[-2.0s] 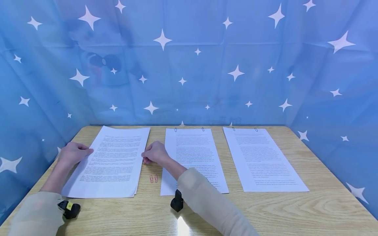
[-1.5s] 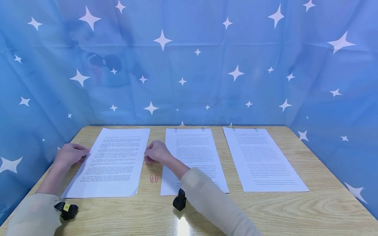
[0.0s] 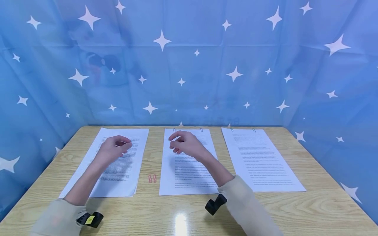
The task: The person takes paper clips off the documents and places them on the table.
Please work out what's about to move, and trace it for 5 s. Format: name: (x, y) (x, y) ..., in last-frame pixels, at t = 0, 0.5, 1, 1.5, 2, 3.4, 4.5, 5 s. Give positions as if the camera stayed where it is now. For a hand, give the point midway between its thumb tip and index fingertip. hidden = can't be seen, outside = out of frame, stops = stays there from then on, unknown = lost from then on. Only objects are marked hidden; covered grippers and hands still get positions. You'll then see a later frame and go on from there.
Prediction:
stack of printed white pages: (190, 159) (190, 159) (190, 159) (190, 159) (190, 159) (192, 163) (192, 151) (194, 148)
blue paper clip: (174, 130) (174, 130) (174, 130) (174, 130) (174, 130) (176, 132) (172, 109) (174, 105)
blue paper clip: (201, 130) (201, 130) (201, 130) (201, 130) (201, 130) (204, 127) (209, 106) (213, 102)
left hand: (135, 144) (149, 147) (159, 150) (164, 149) (164, 156) (169, 160) (168, 149) (170, 147)
right hand: (174, 142) (194, 141) (215, 141) (222, 146) (220, 149) (220, 150) (223, 142) (227, 139)

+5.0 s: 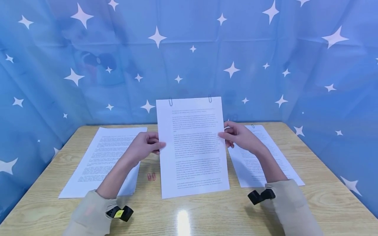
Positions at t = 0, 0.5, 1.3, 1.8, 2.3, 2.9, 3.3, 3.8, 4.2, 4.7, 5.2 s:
stack of printed white pages: (192, 146) (193, 148) (193, 152) (193, 164) (191, 168) (191, 170) (192, 171) (193, 171) (195, 168) stops
blue paper clip: (171, 102) (172, 103) (173, 106) (167, 120) (163, 128) (162, 133) (162, 132) (155, 129) (152, 128) (152, 138) (154, 152)
blue paper clip: (210, 99) (214, 101) (217, 105) (210, 112) (206, 116) (205, 117) (206, 118) (204, 117) (208, 114) stops
left hand: (168, 145) (165, 148) (167, 144) (165, 130) (165, 128) (165, 130) (165, 129) (159, 125) (156, 124) (156, 134) (159, 150)
right hand: (225, 136) (229, 136) (227, 139) (225, 145) (220, 146) (220, 147) (220, 147) (221, 146) (225, 145) stops

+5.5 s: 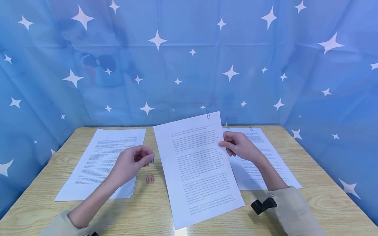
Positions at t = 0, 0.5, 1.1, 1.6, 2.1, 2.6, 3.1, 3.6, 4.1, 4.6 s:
blue paper clip: (152, 161) (149, 171) (144, 180) (143, 184) stops
left hand: (157, 158) (155, 167) (148, 177) (147, 181) (147, 177) (150, 161) (162, 152) (174, 142) (184, 133) (194, 127)

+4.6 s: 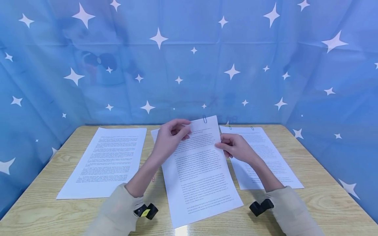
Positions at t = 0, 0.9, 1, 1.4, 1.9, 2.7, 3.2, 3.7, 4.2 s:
blue paper clip: (204, 119) (201, 123) (202, 125) (201, 126) (198, 121) (193, 127) (182, 135) (170, 145) (161, 153)
left hand: (195, 127) (205, 122) (206, 123) (206, 123) (202, 119) (196, 124) (186, 132) (175, 141) (166, 150)

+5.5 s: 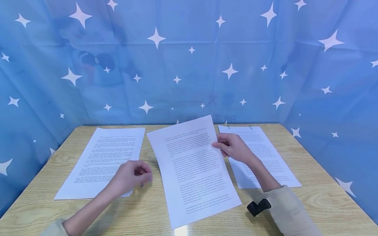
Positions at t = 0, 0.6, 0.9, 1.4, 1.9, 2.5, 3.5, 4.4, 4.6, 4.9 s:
stack of printed white pages: (190, 170) (190, 170) (190, 170) (190, 170) (191, 167) (193, 156) (189, 146) (185, 152) (184, 155) (184, 157)
left hand: (156, 176) (154, 182) (152, 182) (151, 167) (155, 153) (165, 151) (165, 143) (163, 147) stops
right hand: (219, 147) (218, 146) (218, 147) (219, 147) (219, 144) (223, 139) (221, 137) (214, 143) stops

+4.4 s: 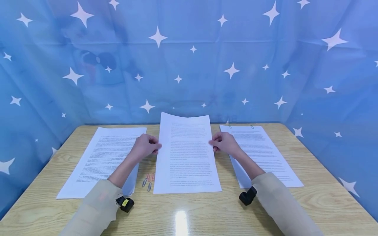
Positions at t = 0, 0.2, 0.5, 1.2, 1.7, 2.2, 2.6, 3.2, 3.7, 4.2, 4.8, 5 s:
left hand: (164, 146) (164, 148) (164, 149) (163, 150) (161, 147) (169, 145) (181, 147) (196, 148) (209, 150) (218, 151) (230, 155) (231, 155)
right hand: (215, 143) (214, 144) (214, 145) (214, 145) (217, 143) (219, 140) (228, 139) (246, 139) (266, 140) (277, 145) (274, 149) (274, 149)

